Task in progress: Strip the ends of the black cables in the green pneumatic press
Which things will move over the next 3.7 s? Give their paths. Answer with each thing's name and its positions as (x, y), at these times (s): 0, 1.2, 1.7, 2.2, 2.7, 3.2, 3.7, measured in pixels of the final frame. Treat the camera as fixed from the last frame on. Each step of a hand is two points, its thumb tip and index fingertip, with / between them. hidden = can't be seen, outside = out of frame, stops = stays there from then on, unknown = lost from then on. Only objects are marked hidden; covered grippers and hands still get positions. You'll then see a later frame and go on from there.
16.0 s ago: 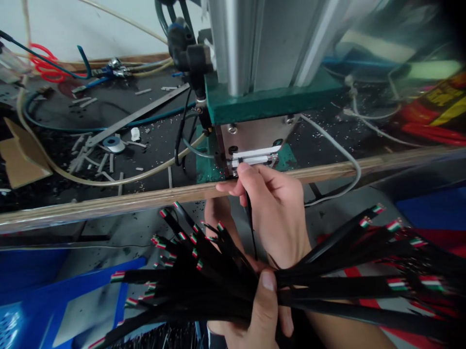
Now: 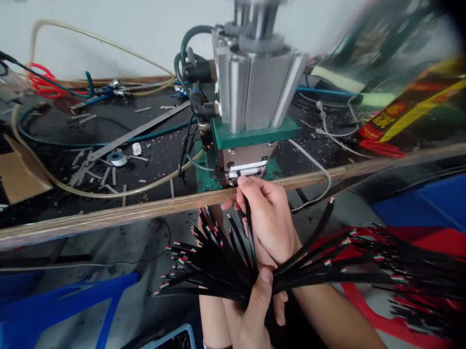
bundle of black cables: (251, 279) (247, 283) (274, 297) (269, 293) (259, 292) (250, 269) (247, 263)
left hand: (265, 268)/(271, 279) (261, 266)/(264, 271) unknown
right hand: (233, 177)/(239, 207) (232, 174)/(238, 211) (271, 203)/(260, 241) (298, 225)/(281, 254) (245, 214)/(251, 244) (236, 175)/(240, 206) (233, 176)/(240, 202)

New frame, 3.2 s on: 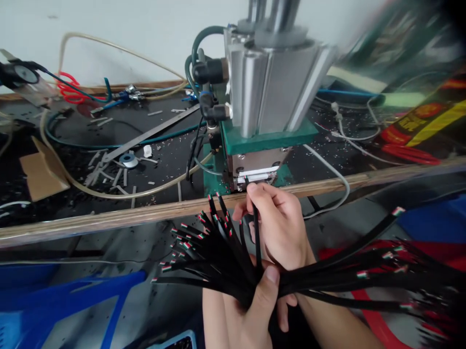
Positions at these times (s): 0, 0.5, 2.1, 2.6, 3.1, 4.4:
bundle of black cables: (258, 283) (256, 277) (287, 300) (271, 290) (266, 294) (256, 277)
right hand: (246, 180)/(249, 213) (242, 180)/(249, 209) (293, 227)/(283, 262) (253, 262)/(255, 256) (251, 221)/(261, 248) (239, 177)/(248, 207)

